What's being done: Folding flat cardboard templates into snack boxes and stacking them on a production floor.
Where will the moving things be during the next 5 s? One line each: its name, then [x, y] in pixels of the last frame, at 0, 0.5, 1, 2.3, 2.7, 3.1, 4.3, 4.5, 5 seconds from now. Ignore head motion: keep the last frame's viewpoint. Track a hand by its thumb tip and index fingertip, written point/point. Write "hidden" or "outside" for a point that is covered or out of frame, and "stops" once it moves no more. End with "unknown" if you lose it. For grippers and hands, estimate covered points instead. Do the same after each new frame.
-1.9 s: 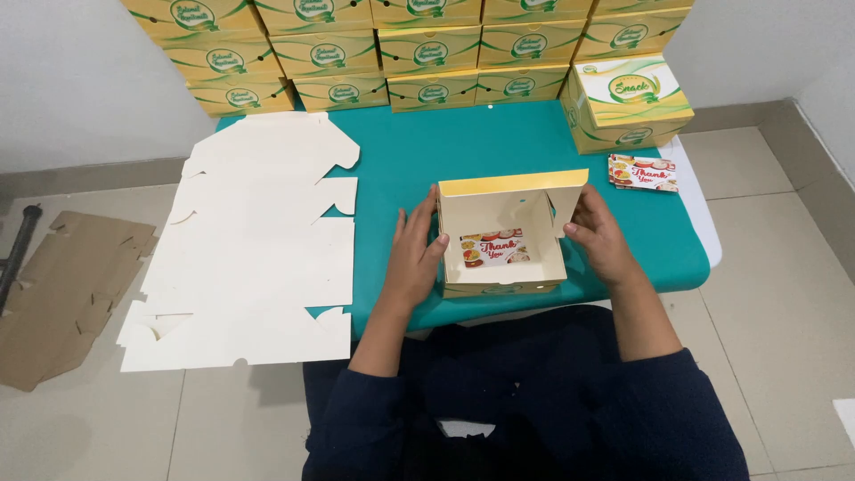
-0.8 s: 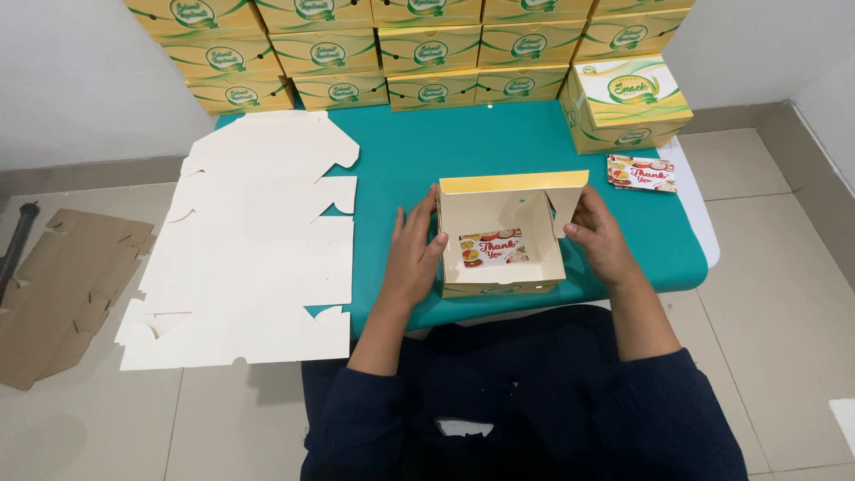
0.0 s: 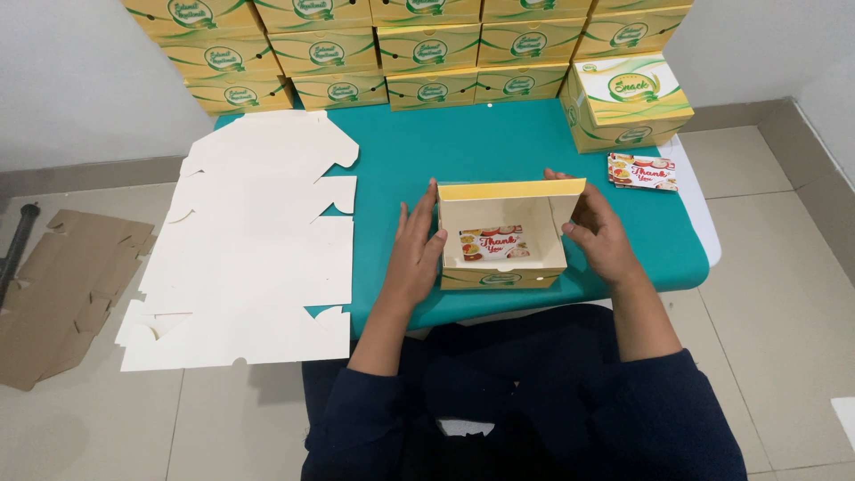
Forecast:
yellow snack box: [504, 237] [506, 224] [507, 222] [497, 210] [549, 150] [675, 63] [650, 71] stops
left hand: [441, 226]/[434, 180] [446, 231]/[442, 187] [454, 248]/[453, 191] [473, 240]/[448, 185] [473, 255]/[452, 193] [486, 253]/[482, 229] [245, 351]/[216, 316] [226, 379]/[204, 339] [245, 380]/[237, 376]
right hand: [561, 226]/[557, 178] [560, 232]/[560, 179] [585, 230]/[562, 185] [520, 255]/[540, 217] [575, 200]/[590, 164] [682, 126]/[713, 69] [361, 332]/[358, 289] [313, 369]/[299, 333] [309, 330]/[293, 304]

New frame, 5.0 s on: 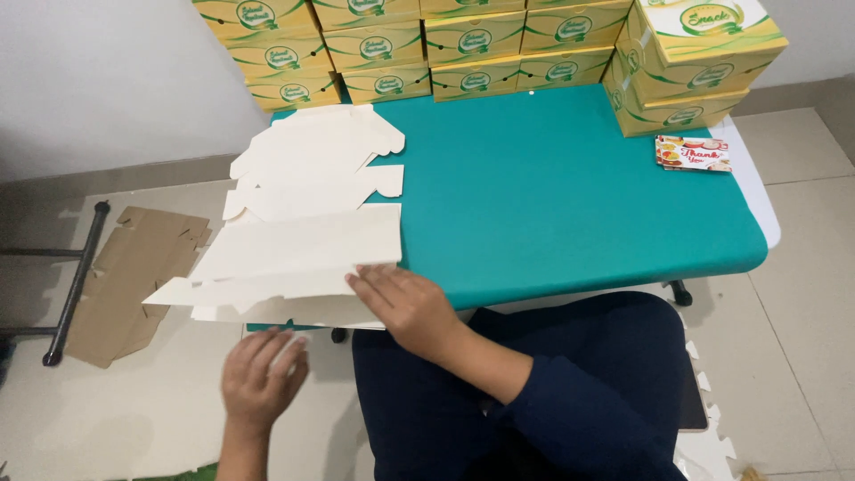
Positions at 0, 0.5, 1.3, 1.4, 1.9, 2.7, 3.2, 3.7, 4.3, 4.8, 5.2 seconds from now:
flat cardboard box template: [310, 218] [479, 217] [525, 197] [519, 196] [525, 195] [523, 194] [526, 197] [521, 196] [524, 196] [534, 227] [528, 212]
left hand: [302, 347]/[296, 341] [325, 320]/[332, 290] [482, 329]/[483, 294] [496, 317]/[496, 280] [530, 319]/[521, 272] [524, 308]/[519, 275] [522, 321]/[496, 287] [501, 316]/[491, 292] [510, 327]/[494, 290] [573, 410]/[560, 361] [540, 334]/[512, 268]
right hand: [366, 296]/[353, 271] [594, 261]/[575, 254] [629, 272]/[620, 258] [622, 264]/[615, 250] [550, 282]/[546, 268] [536, 287]/[537, 278] [538, 285]/[533, 275] [509, 290]/[506, 284] [554, 280]/[546, 260] [580, 309]/[571, 291] [561, 191]/[548, 176]

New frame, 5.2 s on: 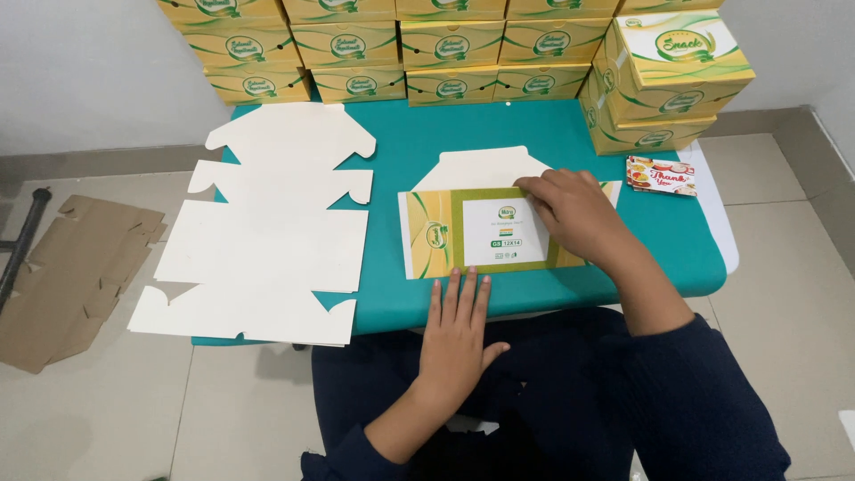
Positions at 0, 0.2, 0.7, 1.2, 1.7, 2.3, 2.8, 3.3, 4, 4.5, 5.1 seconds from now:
flat cardboard box template: [501, 220] [495, 219] [499, 225] [503, 224] [501, 223] [509, 225] [527, 240] [507, 218] [505, 224] [506, 225] [547, 204]
left hand: [509, 345]/[483, 278] [514, 334]/[484, 275] [511, 337]/[485, 278] [504, 336]/[487, 276] [510, 342]/[485, 276] [467, 282]/[436, 236] [443, 265]/[439, 248] [476, 280]/[458, 252] [497, 339]/[476, 290] [495, 341]/[479, 291] [495, 352]/[482, 292]
right hand: [534, 202]/[522, 186] [516, 198]/[507, 188] [541, 276]/[541, 272] [515, 281]/[514, 276] [552, 282]/[548, 273] [556, 278]/[596, 227] [588, 285]/[654, 261] [520, 293]/[514, 276] [565, 299]/[561, 291] [516, 304]/[512, 290] [648, 212]/[648, 200]

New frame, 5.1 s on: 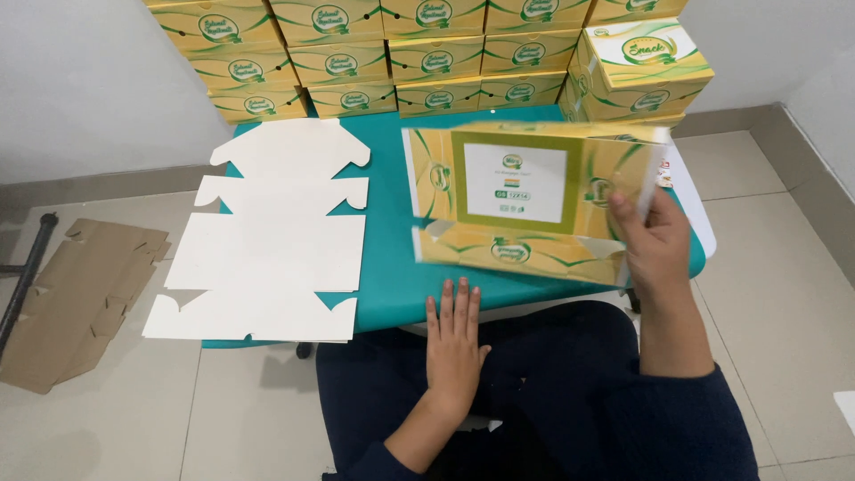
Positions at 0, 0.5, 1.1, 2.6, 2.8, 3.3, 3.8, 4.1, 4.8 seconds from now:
flat cardboard box template: [525, 198] [499, 230] [484, 236] [483, 234] [483, 234] [481, 228] [484, 230] [482, 230] [491, 223]
left hand: [488, 345]/[472, 286] [470, 359]/[470, 339] [420, 332]/[401, 285] [406, 315]/[400, 280] [409, 310]/[402, 283] [406, 307]/[399, 284] [399, 312]/[407, 283] [397, 314]/[407, 282] [433, 311]/[430, 274]
right hand: [616, 199]/[616, 189] [452, 309]/[433, 283] [459, 319]/[438, 294] [407, 311]/[410, 282] [434, 340]/[422, 291] [454, 244]/[452, 220] [414, 294]/[409, 278] [474, 281]/[468, 273] [472, 306]/[466, 274]

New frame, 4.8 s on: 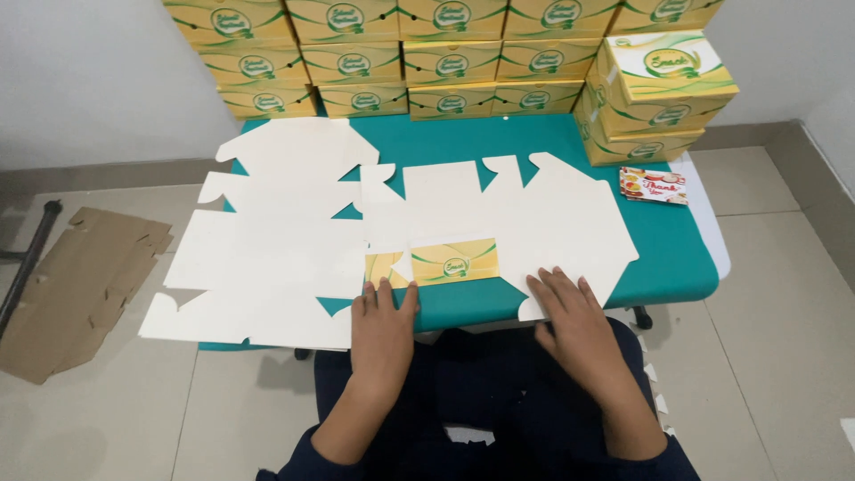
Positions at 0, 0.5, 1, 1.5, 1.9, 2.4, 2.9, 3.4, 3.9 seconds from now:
flat cardboard box template: [493, 234] [485, 242] [483, 244] [481, 243] [481, 241] [470, 238] stops
left hand: [433, 321]/[430, 284] [486, 335]/[471, 286] [499, 339]/[486, 291] [500, 347]/[484, 289] [499, 335]/[484, 288] [533, 352]/[515, 294] [530, 339]/[518, 292] [527, 344]/[517, 293] [533, 345]/[524, 290]
right hand: [473, 318]/[467, 286] [513, 286]/[516, 251] [502, 319]/[500, 290] [497, 326]/[499, 290] [591, 324]/[580, 295] [560, 279]/[563, 246] [590, 299]/[584, 294] [591, 306]/[583, 282] [604, 307]/[602, 291]

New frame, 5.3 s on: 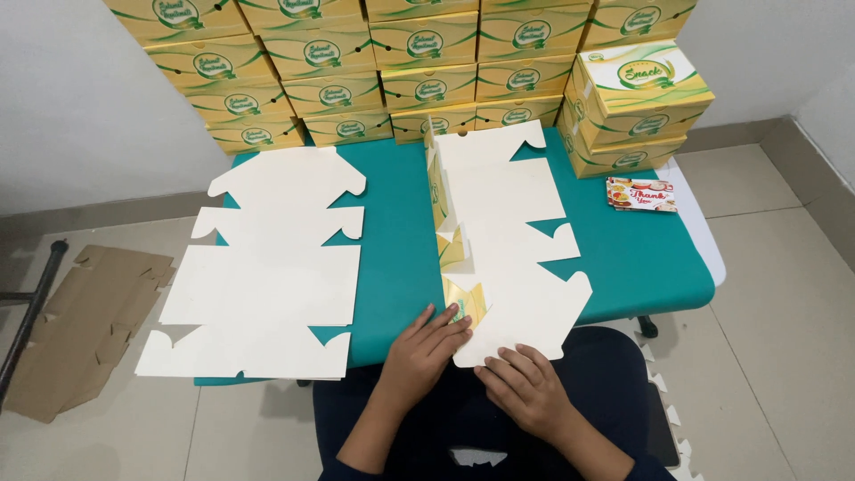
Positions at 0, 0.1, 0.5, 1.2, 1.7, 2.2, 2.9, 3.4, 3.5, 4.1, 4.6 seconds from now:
flat cardboard box template: [505, 244] [508, 244] [505, 240] [505, 263] [481, 279] stops
left hand: [461, 348]/[468, 333] [463, 349]/[470, 333] [462, 352]/[459, 351] [422, 351]/[410, 349] [376, 360]/[342, 321] [394, 360]/[360, 320] [449, 370]/[414, 318] [450, 353]/[435, 309] [450, 352]/[436, 311] [451, 354]/[437, 311] [459, 354]/[436, 311]
right hand: [485, 383]/[480, 366] [484, 376]/[477, 357] [477, 356]/[468, 335] [561, 353]/[552, 336] [440, 363]/[433, 348] [399, 313]/[392, 295] [481, 354]/[466, 322] [457, 334]/[452, 308] [468, 339]/[460, 312] [477, 359]/[487, 316] [529, 297]/[529, 277]

